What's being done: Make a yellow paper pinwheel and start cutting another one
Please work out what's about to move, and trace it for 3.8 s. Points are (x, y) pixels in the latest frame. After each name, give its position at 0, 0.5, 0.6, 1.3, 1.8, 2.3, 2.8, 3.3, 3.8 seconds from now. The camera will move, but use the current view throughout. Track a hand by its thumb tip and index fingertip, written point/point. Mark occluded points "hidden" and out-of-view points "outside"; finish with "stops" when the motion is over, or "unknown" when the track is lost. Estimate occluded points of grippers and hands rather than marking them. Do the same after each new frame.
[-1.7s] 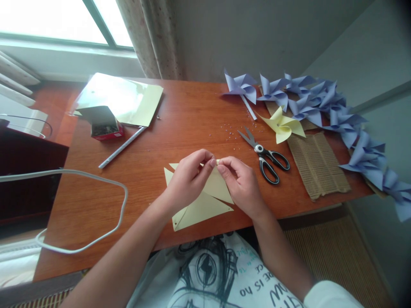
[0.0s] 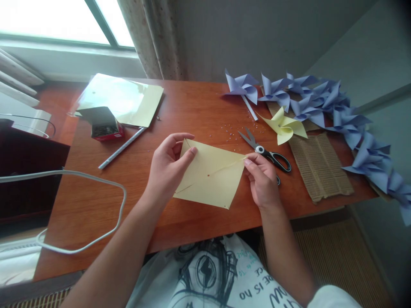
yellow paper square with diagonal cuts: (209, 175) (207, 176) (207, 176) (207, 183) (202, 181) (200, 187) stops
left hand: (201, 150)/(195, 139) (199, 150)/(193, 136) (199, 150)/(193, 135) (204, 159)/(204, 137) (195, 150)/(196, 141) (206, 158)/(207, 151) (210, 160)/(211, 161) (213, 159)/(212, 161) (213, 156)/(211, 160)
right hand: (244, 160)/(244, 163) (243, 160)/(242, 157) (243, 160)/(243, 158) (225, 157)/(221, 146) (214, 153)/(212, 149) (213, 155)/(213, 150) (213, 153)/(210, 148) (215, 158)/(206, 158) (215, 156)/(208, 156)

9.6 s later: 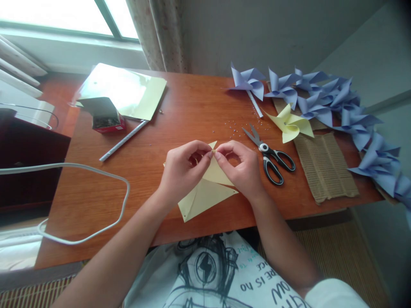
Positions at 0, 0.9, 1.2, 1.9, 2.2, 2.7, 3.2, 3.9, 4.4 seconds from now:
black and white scissors: (266, 151) (266, 151) (266, 151) (266, 151) (266, 151) (266, 151) (266, 151) (266, 151) (264, 160)
right hand: (216, 154)/(215, 157) (220, 151)/(219, 155) (217, 157)/(220, 155) (215, 156)/(220, 155) (216, 154)/(219, 155) (218, 155)/(219, 155) (239, 148)/(236, 147) (270, 167)/(273, 153) (258, 176)/(264, 157)

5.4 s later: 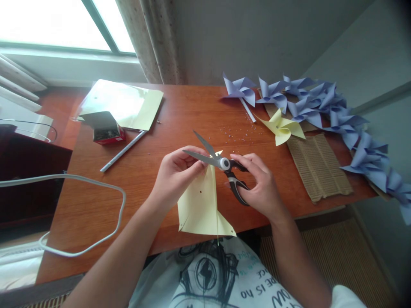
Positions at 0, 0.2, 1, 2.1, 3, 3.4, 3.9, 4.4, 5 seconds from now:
yellow paper square with diagonal cuts: (200, 193) (200, 193) (199, 193) (198, 192) (197, 188) (198, 189) (197, 188) (195, 182) (205, 189)
black and white scissors: (228, 167) (229, 167) (230, 167) (230, 165) (260, 154) (264, 158) (261, 152) stops
left hand: (212, 161)/(209, 160) (213, 161)/(210, 160) (215, 162)/(211, 162) (216, 163)/(211, 161) (213, 159)/(210, 157) (212, 160)/(210, 157) (211, 159)/(211, 156) (204, 154)/(201, 152) (209, 155)/(202, 158)
right hand: (229, 181)/(230, 155) (229, 181)/(230, 155) (230, 181)/(232, 156) (230, 178)/(232, 156) (265, 175)/(267, 157) (274, 173)/(273, 158) (268, 163)/(266, 153) (205, 161)/(201, 155) (209, 160)/(209, 160)

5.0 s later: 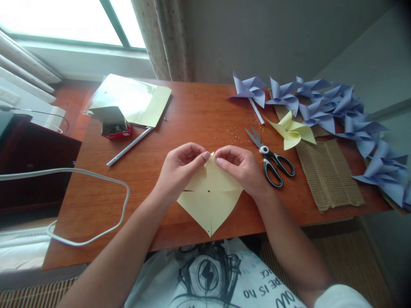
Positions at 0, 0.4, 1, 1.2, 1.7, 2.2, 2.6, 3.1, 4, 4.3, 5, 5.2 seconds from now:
yellow paper square with diagonal cuts: (209, 191) (206, 191) (204, 189) (205, 189) (206, 189) (206, 188) (205, 186) (205, 188) (206, 189) (211, 178) (216, 167) (217, 166)
left hand: (215, 156)/(207, 159) (216, 155)/(207, 161) (218, 154)/(209, 163) (220, 158)/(211, 163) (220, 159)/(209, 164) (215, 158)/(210, 157) (214, 157)/(207, 157) (212, 154)/(206, 160) (214, 153)/(207, 161) (194, 139)/(193, 142) (190, 142)/(188, 140) (191, 143)/(188, 142)
right hand: (215, 160)/(214, 160) (215, 161)/(214, 162) (215, 160)/(215, 161) (215, 160)/(215, 161) (215, 160)/(215, 161) (216, 160)/(216, 159) (214, 161)/(214, 161) (214, 163)/(213, 162) (214, 163)/(212, 163) (225, 153)/(225, 153) (239, 145)/(239, 143) (240, 144)/(241, 142)

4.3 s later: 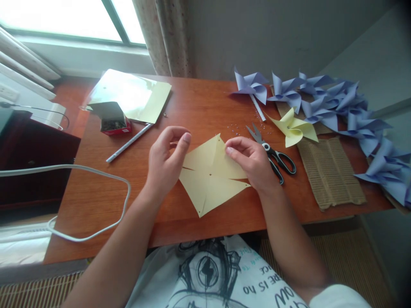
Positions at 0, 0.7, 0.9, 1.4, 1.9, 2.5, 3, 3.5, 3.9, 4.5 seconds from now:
yellow paper square with diagonal cuts: (211, 175) (216, 164) (217, 163) (215, 168) (212, 165) (220, 165) (217, 166) (214, 172) stops
left hand: (193, 135)/(192, 138) (190, 138)/(188, 136) (190, 139)/(187, 138) (194, 140)/(189, 142) (192, 139)/(189, 137) (196, 142)/(191, 146) (185, 136)/(183, 141) (138, 115)/(138, 116) (167, 117)/(167, 119) (163, 125)/(169, 121)
right hand: (225, 150)/(225, 150) (239, 142)/(240, 140) (241, 140)/(241, 139) (234, 143)/(235, 143) (233, 140)/(236, 130) (234, 141)/(238, 144) (231, 143)/(233, 144) (223, 151)/(225, 151) stops

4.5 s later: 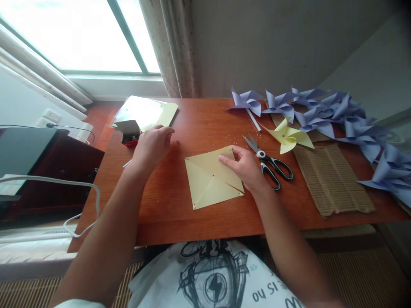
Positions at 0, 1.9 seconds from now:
yellow paper square with diagonal cuts: (213, 175) (216, 165)
left hand: (171, 136)/(176, 134) (215, 165)/(213, 161)
right hand: (218, 157)/(221, 159) (233, 145)/(235, 143)

